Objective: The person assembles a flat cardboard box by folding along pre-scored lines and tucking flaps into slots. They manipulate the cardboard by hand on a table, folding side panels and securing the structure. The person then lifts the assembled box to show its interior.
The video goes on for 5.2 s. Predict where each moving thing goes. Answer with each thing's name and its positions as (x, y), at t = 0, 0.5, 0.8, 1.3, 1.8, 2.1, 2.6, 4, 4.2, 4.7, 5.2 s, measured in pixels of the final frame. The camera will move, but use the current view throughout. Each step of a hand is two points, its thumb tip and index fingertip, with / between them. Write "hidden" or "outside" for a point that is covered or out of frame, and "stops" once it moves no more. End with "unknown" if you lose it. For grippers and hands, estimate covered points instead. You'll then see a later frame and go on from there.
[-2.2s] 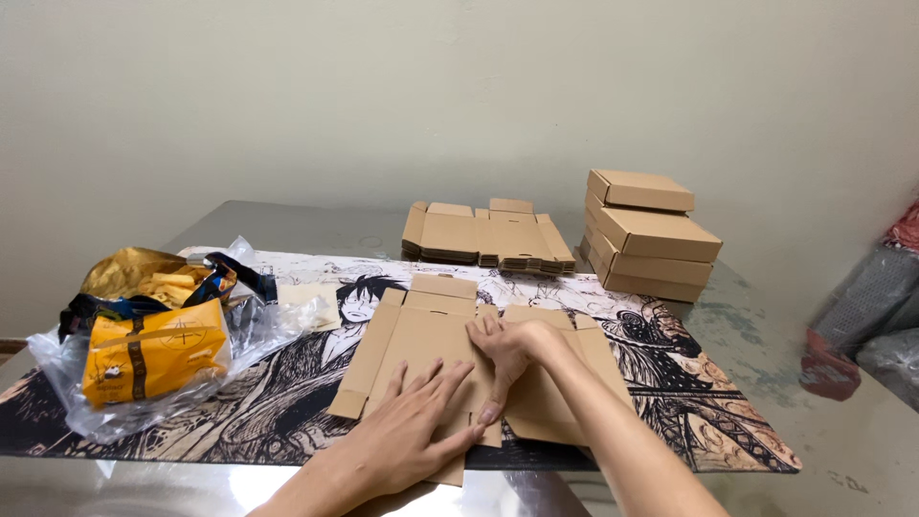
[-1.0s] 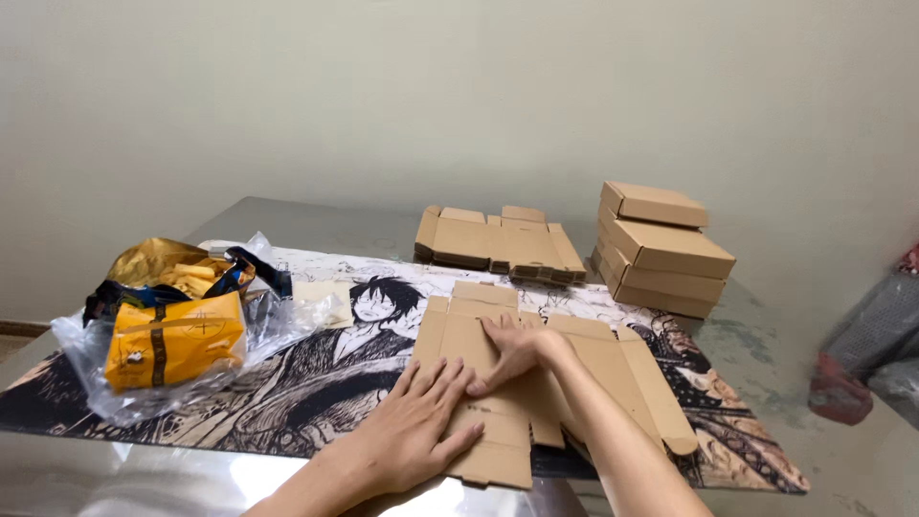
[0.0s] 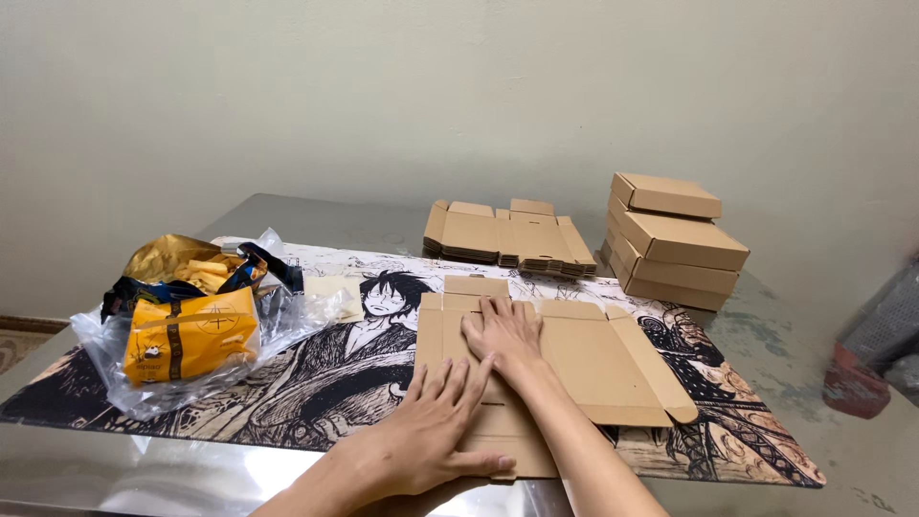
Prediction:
left hand: (513, 470)/(496, 364) (488, 318)/(477, 281) (486, 305)/(473, 292) (483, 307)/(473, 294) (490, 304)/(471, 316) (485, 306)/(465, 320) (491, 316)/(456, 313) (457, 408)/(445, 360) (451, 396)/(437, 356) (490, 437)/(473, 370) (502, 466)/(482, 371)
right hand: (467, 323)/(483, 307) (485, 329)/(488, 307) (485, 329)/(488, 308) (490, 324)/(487, 334) (494, 320)/(507, 323) (488, 322)/(501, 335) (570, 348)/(553, 328) (638, 384)/(637, 358) (634, 413)/(637, 384) (623, 434)/(621, 381) (625, 421)/(629, 380)

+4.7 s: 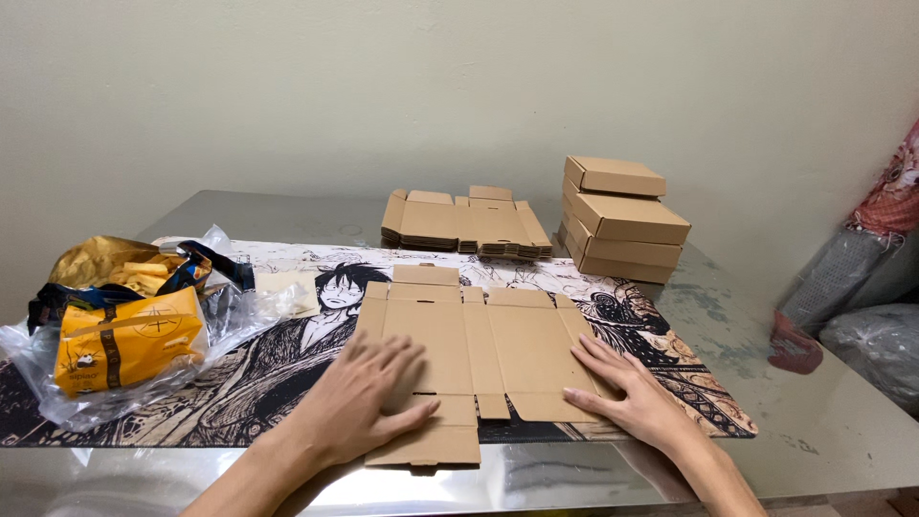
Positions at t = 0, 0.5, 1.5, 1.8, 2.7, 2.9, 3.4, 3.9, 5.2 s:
flat brown cardboard box blank: (477, 348) (476, 341) (468, 317) (469, 318) (468, 318) (461, 320) stops
left hand: (441, 418)/(425, 355) (453, 444)/(434, 355) (443, 411)/(433, 365) (442, 417)/(434, 359) (441, 399)/(449, 373) (437, 391)/(441, 371) (451, 421)/(447, 369) (451, 432)/(447, 369) (439, 420)/(444, 371)
right hand: (572, 404)/(570, 354) (573, 392)/(578, 353) (599, 371)/(593, 370) (597, 370)/(592, 370) (585, 377)/(585, 380) (583, 378)/(581, 376) stops

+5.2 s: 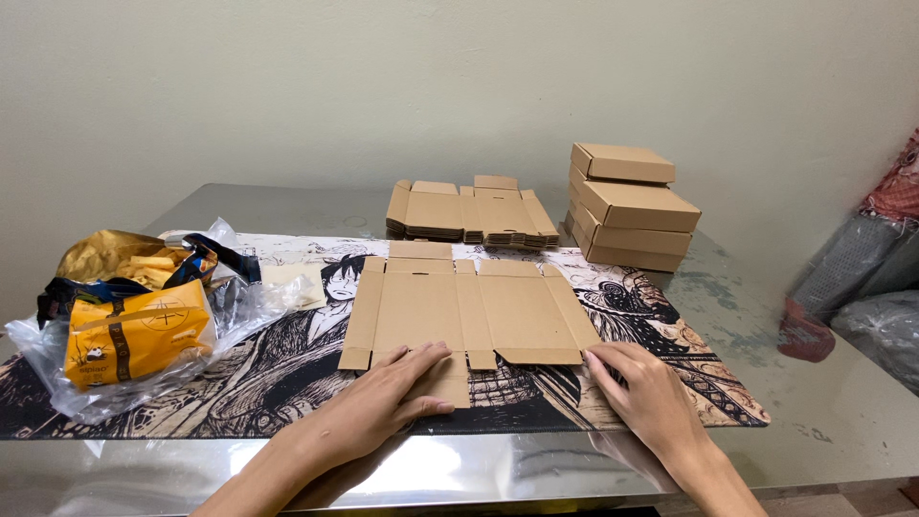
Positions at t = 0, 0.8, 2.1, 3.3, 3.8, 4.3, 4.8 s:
flat brown cardboard box blank: (468, 312) (468, 312) (468, 312) (472, 311) (473, 309) (479, 319) (484, 324)
left hand: (448, 411)/(452, 362) (444, 392)/(421, 338) (436, 389)/(405, 343) (432, 401)/(413, 340) (413, 371)/(380, 330) (416, 361)/(385, 330) (375, 330)/(379, 318)
right hand: (591, 368)/(588, 364) (584, 372)/(577, 355) (587, 369)/(579, 359) (602, 361)/(604, 367) (603, 363)/(607, 366) (612, 357)/(612, 380) (620, 348)/(615, 353)

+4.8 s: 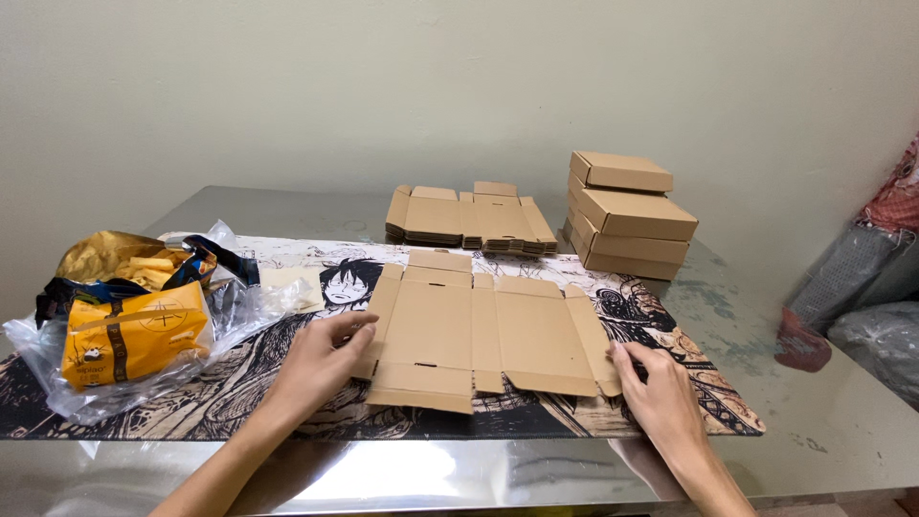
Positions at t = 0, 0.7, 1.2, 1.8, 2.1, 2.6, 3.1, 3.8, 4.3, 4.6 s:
flat brown cardboard box blank: (482, 330) (487, 343) (502, 357) (484, 269) (503, 248) (500, 285) (486, 322) stops
left hand: (373, 335)/(378, 323) (335, 360)/(394, 343) (369, 338)/(360, 290) (285, 253)/(243, 267) (285, 238)/(253, 218) (358, 285)/(310, 222) (446, 414)/(449, 373) stops
right hand: (617, 356)/(613, 361) (625, 369)/(617, 351) (648, 341)/(644, 324) (632, 351)/(632, 335) (686, 323)/(690, 323) (644, 336)/(637, 333) (603, 373)/(599, 365) (609, 367)/(608, 364) (616, 366)/(617, 375) (613, 368)/(618, 385)

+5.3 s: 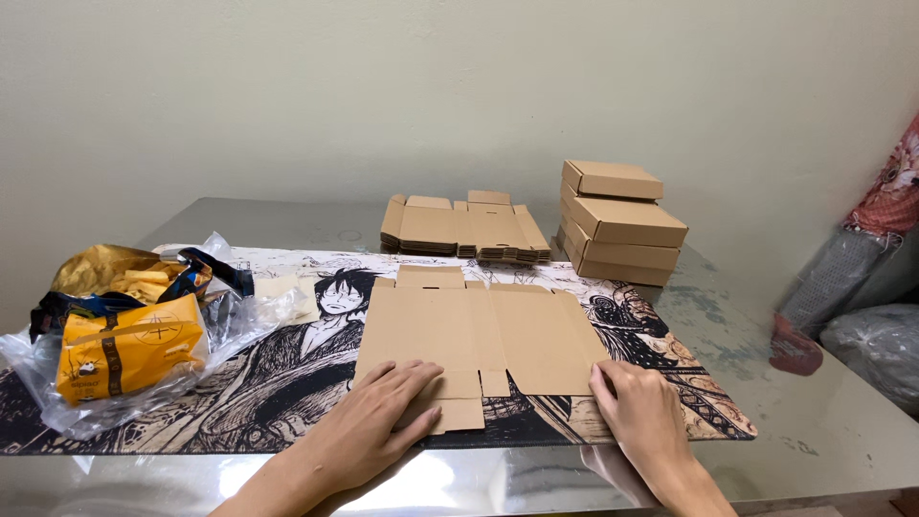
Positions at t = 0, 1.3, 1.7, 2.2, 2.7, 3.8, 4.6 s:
flat brown cardboard box blank: (480, 329) (476, 328) (471, 328) (484, 330) (484, 330) (493, 331) (501, 333)
left hand: (439, 422)/(445, 380) (580, 418)/(579, 374) (563, 410)/(560, 382) (577, 421)/(564, 393) (577, 423)/(554, 396) (528, 433)/(515, 402) (524, 430)/(521, 389)
right hand: (598, 378)/(601, 390) (587, 385)/(589, 386) (576, 385)/(574, 380) (573, 388)/(573, 393) (573, 389)/(574, 396) (546, 405)/(540, 387) (531, 398)/(531, 396)

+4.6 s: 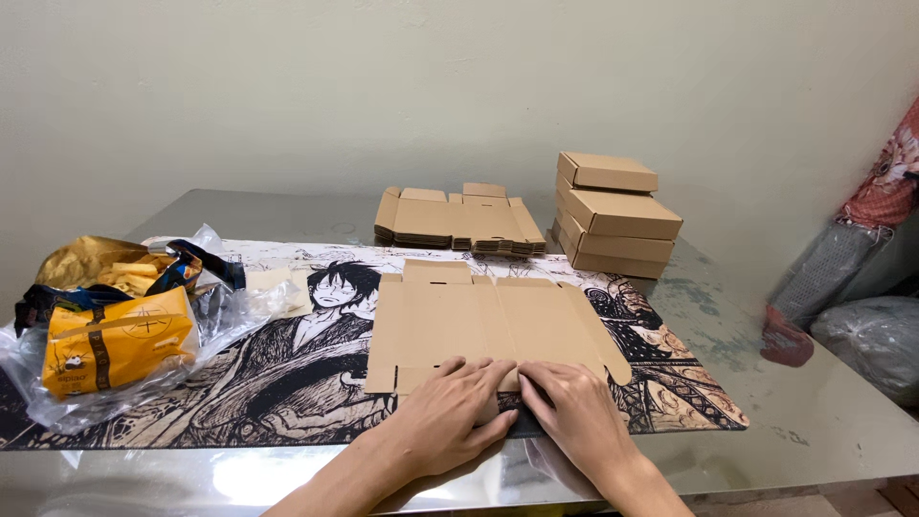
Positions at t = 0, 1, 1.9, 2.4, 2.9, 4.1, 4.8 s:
flat brown cardboard box blank: (494, 325) (506, 326) stops
left hand: (517, 421)/(514, 381) (452, 426)/(458, 380) (455, 431)/(459, 390) (455, 430)/(459, 391) (455, 430)/(460, 390) (457, 436)/(464, 384) (458, 435)/(462, 423)
right hand: (525, 389)/(525, 388) (524, 391)/(522, 389) (506, 406)/(493, 386) (509, 401)/(502, 384) (504, 407)/(492, 387) (497, 420)/(480, 385) (495, 418)/(488, 409)

